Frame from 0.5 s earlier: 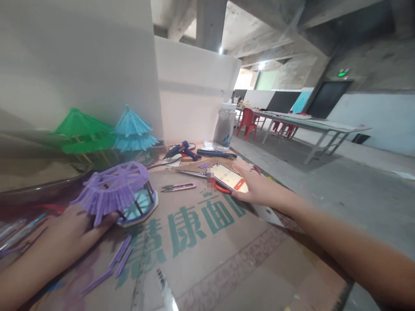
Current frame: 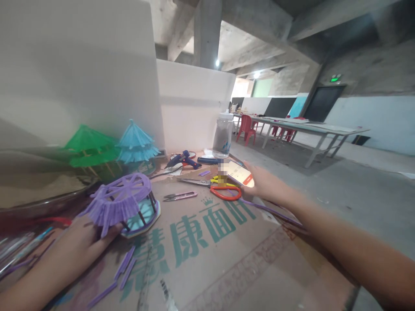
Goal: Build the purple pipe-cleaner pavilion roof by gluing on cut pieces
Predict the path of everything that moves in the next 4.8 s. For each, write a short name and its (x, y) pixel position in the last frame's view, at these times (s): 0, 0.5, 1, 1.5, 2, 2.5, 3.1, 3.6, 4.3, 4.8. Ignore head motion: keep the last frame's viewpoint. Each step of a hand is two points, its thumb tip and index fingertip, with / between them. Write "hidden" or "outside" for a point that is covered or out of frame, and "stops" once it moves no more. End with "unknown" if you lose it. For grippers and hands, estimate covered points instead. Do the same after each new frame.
purple pipe-cleaner pavilion: (123, 204) (126, 204) (130, 202) (136, 200) (136, 200) (133, 201) (136, 203) (133, 207) (137, 215) (137, 201)
smartphone: (238, 175) (244, 175) (248, 183) stops
left hand: (121, 220)/(117, 227) (122, 220)/(116, 227) (123, 219)/(125, 216) (120, 222)/(129, 208) (118, 221)/(128, 203) (119, 220)/(127, 204) (115, 224)/(126, 204) (115, 226)/(125, 205) (112, 233)/(124, 207) (114, 224)/(125, 203)
right hand: (242, 187)/(243, 163) (247, 184)/(250, 165) (191, 213)/(194, 213) (158, 229)/(141, 219) (156, 224)/(134, 210) (151, 228)/(158, 229) (155, 222)/(141, 211) (145, 242)/(136, 216) (142, 242)/(144, 236) (156, 216)/(157, 212)

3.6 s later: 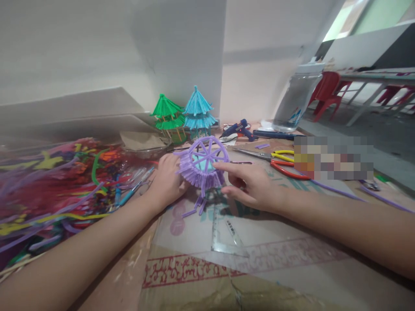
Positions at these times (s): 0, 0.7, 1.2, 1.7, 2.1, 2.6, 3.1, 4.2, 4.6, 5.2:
purple pipe-cleaner pavilion: (204, 163) (208, 170) (202, 161) (201, 159) (201, 159) (204, 162) (203, 162) (203, 163) (199, 158) (193, 150)
left hand: (189, 176)/(194, 162) (188, 179)/(195, 163) (188, 174)/(193, 161) (191, 174)/(196, 165) (192, 174)/(196, 163) (189, 177)/(196, 163) (192, 177)/(197, 171) (188, 176)/(195, 161) (192, 171)/(192, 169) (192, 164)/(186, 163)
right hand: (220, 190)/(211, 169) (219, 189)/(217, 186) (226, 173)/(226, 170) (226, 175)/(213, 158) (226, 167)/(224, 159) (225, 168)/(223, 166) (229, 163)/(231, 168) (222, 165)/(227, 176) (230, 149)/(231, 159) (227, 153)/(234, 160)

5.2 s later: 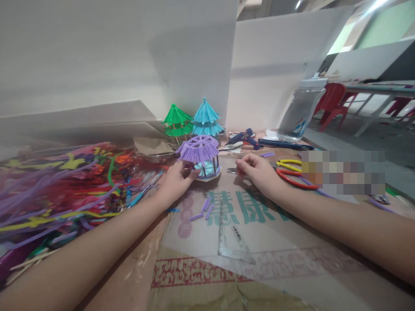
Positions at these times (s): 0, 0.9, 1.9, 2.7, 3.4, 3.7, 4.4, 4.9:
purple pipe-cleaner pavilion: (200, 156) (202, 157) (206, 161) (211, 168) stops
left hand: (199, 170)/(193, 169) (198, 170)/(192, 172) (196, 174)/(194, 173) (198, 178)/(204, 164) (200, 180)/(201, 168) (200, 179)/(201, 165) (199, 177)/(200, 165) (198, 178)/(201, 168)
right hand: (233, 161)/(240, 168) (234, 168)/(229, 171) (233, 196)/(223, 189) (229, 184)/(222, 172) (228, 190)/(221, 176) (229, 191)/(224, 168) (226, 182)/(228, 190) (222, 184)/(226, 193)

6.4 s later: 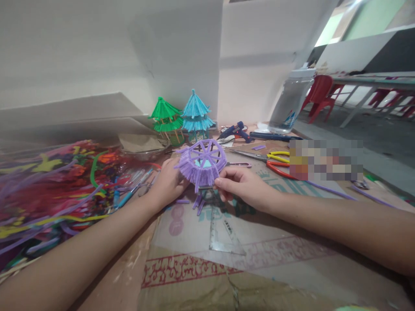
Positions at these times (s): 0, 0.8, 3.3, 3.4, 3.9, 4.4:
right hand: (210, 182)/(220, 191) (215, 174)/(223, 191) (273, 294)/(261, 308) (251, 274)/(251, 277) (264, 148)/(263, 147) (263, 147)/(262, 144)

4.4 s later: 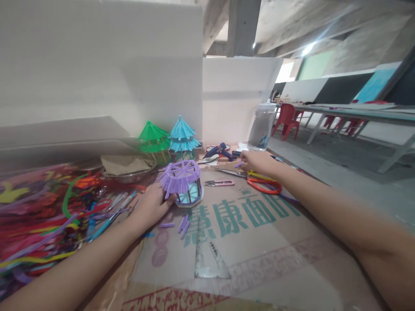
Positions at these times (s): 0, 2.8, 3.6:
blue hot glue gun: (218, 151) (235, 181) (232, 181)
left hand: (176, 193)/(175, 191) (174, 192)/(181, 178) (173, 192)/(181, 179)
right hand: (243, 165)/(242, 162) (221, 197)/(231, 193) (218, 198)/(217, 185)

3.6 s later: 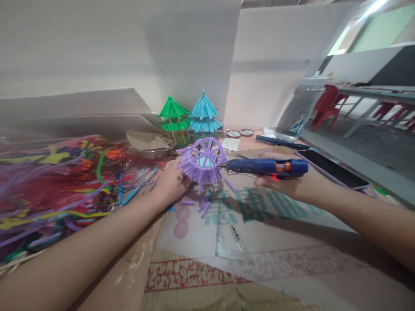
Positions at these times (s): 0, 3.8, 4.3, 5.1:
right hand: (248, 183)/(246, 170) (251, 181)/(261, 174) (248, 182)/(259, 174) (251, 184)/(257, 175)

